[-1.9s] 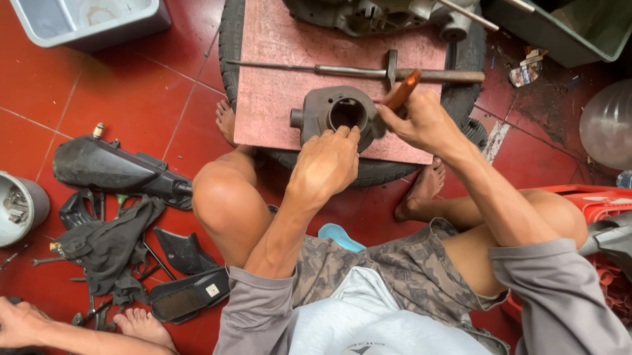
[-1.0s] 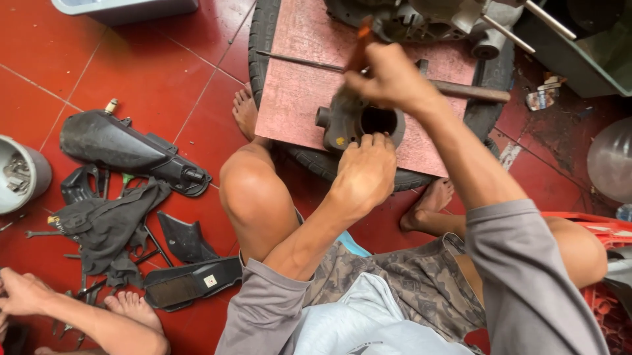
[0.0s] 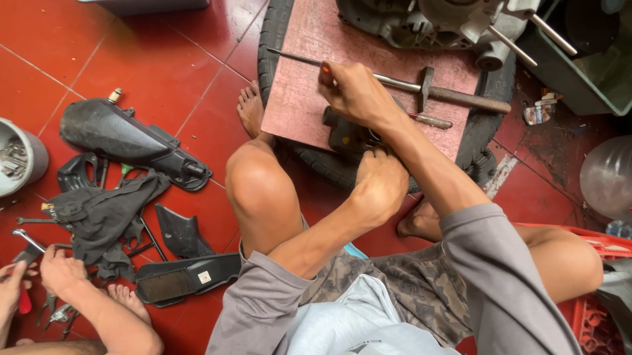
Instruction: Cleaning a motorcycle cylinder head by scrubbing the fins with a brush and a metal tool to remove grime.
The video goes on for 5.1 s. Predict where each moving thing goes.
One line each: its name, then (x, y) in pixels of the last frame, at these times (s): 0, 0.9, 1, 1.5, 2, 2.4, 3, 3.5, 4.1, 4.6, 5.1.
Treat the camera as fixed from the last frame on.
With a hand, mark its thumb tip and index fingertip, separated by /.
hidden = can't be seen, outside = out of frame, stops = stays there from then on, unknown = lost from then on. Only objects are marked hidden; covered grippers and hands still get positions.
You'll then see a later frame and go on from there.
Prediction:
orange-handled paintbrush: (327, 79) (325, 120) (332, 119) (347, 108) (361, 133) (376, 153) (360, 94) (365, 88) (347, 104) (358, 141) (414, 153)
finned gray engine cylinder block: (365, 128) (376, 121) (375, 121) (367, 128) (370, 124) stops
left hand: (396, 178)/(388, 171) (392, 189)/(389, 193) (409, 187)/(414, 168) (398, 194)/(397, 182) (400, 221)/(399, 215) (403, 222)/(401, 222) (404, 220)/(405, 203) (402, 219)/(405, 193) (390, 213)/(390, 193) (424, 202)/(406, 179) (409, 186)/(400, 193)
right hand: (323, 89)/(328, 89) (320, 132)/(327, 132) (327, 128)/(327, 130) (341, 110)/(352, 114) (348, 140)/(357, 141) (355, 147)/(364, 148) (344, 85)/(355, 89) (355, 92)/(348, 79) (333, 112)/(336, 107) (353, 153)/(360, 153) (390, 160)/(393, 160)

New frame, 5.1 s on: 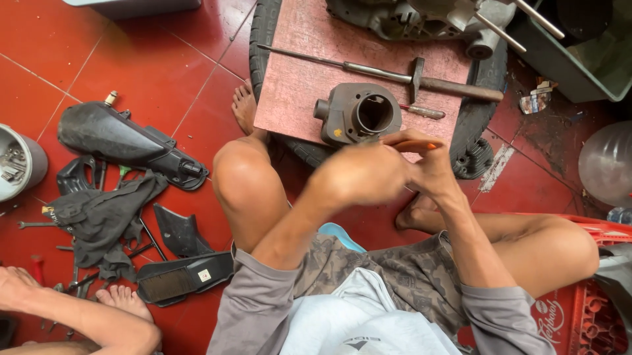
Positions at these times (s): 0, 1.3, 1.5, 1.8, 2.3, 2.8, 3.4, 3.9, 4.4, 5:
orange-handled paintbrush: (403, 146) (448, 120) (438, 124) (422, 153) (428, 96) (425, 85) (411, 56) (442, 115) (420, 169) (384, 173)
left hand: (400, 178)/(392, 186) (358, 146)/(372, 127) (358, 147)/(370, 130) (360, 148)/(371, 133) (361, 151)/(368, 134) (368, 145)/(370, 135) (371, 150)/(372, 125) (367, 154)/(371, 124) (360, 155)/(375, 125) (340, 137)/(360, 117)
right hand: (380, 154)/(383, 153) (426, 108)/(432, 109) (420, 112)/(425, 117) (400, 135)/(405, 144) (412, 84)/(420, 84) (398, 89)/(404, 84) (392, 64)/(405, 59) (423, 112)/(433, 115) (408, 149)/(417, 154) (374, 153)/(377, 162)

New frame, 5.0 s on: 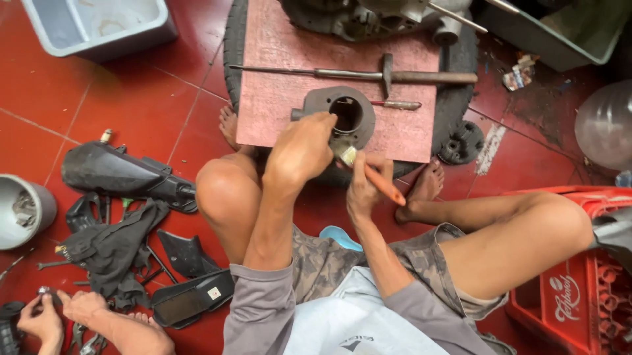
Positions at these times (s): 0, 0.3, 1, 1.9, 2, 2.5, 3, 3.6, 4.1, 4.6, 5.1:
orange-handled paintbrush: (367, 173) (357, 171) (327, 180) (388, 171) (400, 157) (422, 133) (415, 77) (345, 45) (292, 91) (291, 81) (273, 90)
left hand: (318, 144)/(335, 122) (313, 139)/(333, 123) (310, 142)/(317, 103) (332, 152)/(343, 125) (335, 153)/(343, 126) (336, 157)/(346, 129) (350, 163)/(348, 127) (355, 164)/(347, 126) (362, 163)/(350, 130) (363, 162)/(350, 129) (361, 171)/(356, 169)
right hand: (356, 155)/(359, 163) (334, 159)/(343, 159) (316, 171)/(309, 153) (368, 158)/(377, 164) (378, 141)/(393, 144) (398, 122)/(400, 123) (386, 82)/(416, 69) (329, 67)/(334, 15) (306, 121)/(296, 109) (294, 99)/(291, 94) (269, 101)/(271, 98)

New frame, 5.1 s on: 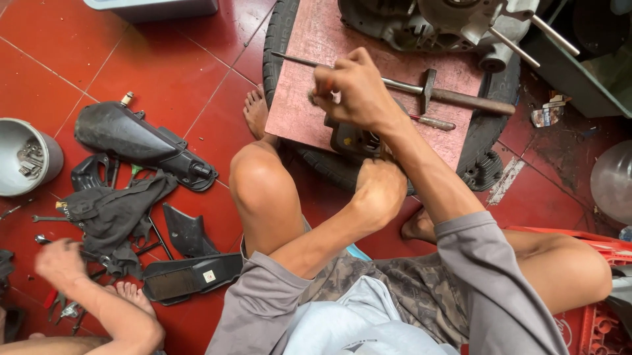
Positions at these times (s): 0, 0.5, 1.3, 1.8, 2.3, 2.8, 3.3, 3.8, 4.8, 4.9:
orange-handled paintbrush: (324, 89) (331, 74) (497, 122) (450, 132) (428, 162) (461, 139) (460, 122) (426, 140) (417, 151) (426, 143)
finned gray engine cylinder block: (369, 128) (369, 129) (379, 132) (387, 132) (411, 140) (437, 138) (455, 117) (438, 121) (425, 127) (427, 130)
left hand: (390, 184)/(386, 181) (386, 187)/(382, 178) (392, 128)/(384, 131) (400, 127)/(383, 136) (396, 112)/(388, 135) (404, 115)/(393, 145) (400, 124)/(390, 119) (375, 147)/(381, 125) (362, 147)/(366, 120) (354, 135)/(355, 110)
right hand: (317, 99)/(321, 96) (322, 86)/(327, 86) (488, 113)/(484, 121) (433, 135)/(430, 137) (433, 126)/(409, 144) (427, 124)/(429, 127) (423, 132)/(462, 123) (396, 149)/(425, 126) (390, 166)/(410, 133) (406, 159)/(413, 133)

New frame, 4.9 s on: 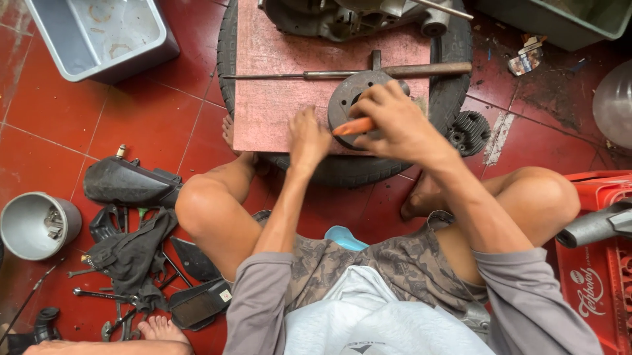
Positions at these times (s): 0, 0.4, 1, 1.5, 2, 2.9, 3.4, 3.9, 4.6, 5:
orange-handled paintbrush: (373, 121) (437, 63) (363, 98) (357, 97) (363, 111) (372, 136) (382, 146) (400, 140) (439, 109) (437, 107)
left hand: (320, 131)/(314, 108) (369, 130)/(368, 119) (387, 153)/(382, 145) (391, 164)/(391, 147) (410, 214)/(406, 195) (351, 112)/(344, 96) (349, 113)/(341, 98) stops
right hand: (360, 141)/(357, 115) (426, 67)/(424, 52) (366, 93)/(358, 82) (339, 106)/(337, 100) (345, 131)/(344, 130) (369, 142)/(366, 135) (381, 148)/(380, 143) (400, 146)/(401, 139) (434, 106)/(442, 91) (414, 105)/(417, 104)

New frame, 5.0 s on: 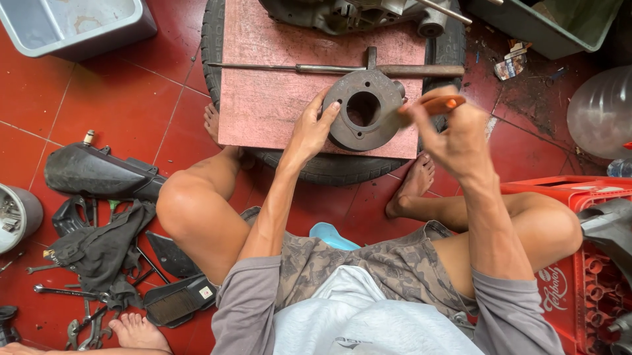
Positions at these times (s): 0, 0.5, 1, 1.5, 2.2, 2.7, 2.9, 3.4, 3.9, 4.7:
orange-handled paintbrush: (431, 107) (442, 88) (429, 82) (408, 77) (376, 80) (366, 100) (354, 137) (371, 163) (380, 140) (430, 65)
left hand: (337, 103)/(330, 88) (339, 103)/(331, 89) (336, 106)/(330, 87) (335, 108)/(331, 81) (315, 90)/(328, 84) (296, 82)/(328, 84) (293, 79)/(331, 82) (306, 81)/(335, 83) (343, 102)/(335, 80) (341, 103)/(331, 81)
right hand: (408, 104)/(411, 103) (433, 85)/(439, 86) (420, 81)/(426, 74) (398, 77)/(406, 70) (368, 80)/(370, 76) (352, 108)/(355, 100) (345, 141)/(347, 139) (365, 173)/(363, 168) (380, 147)/(374, 143) (424, 63)/(427, 56)

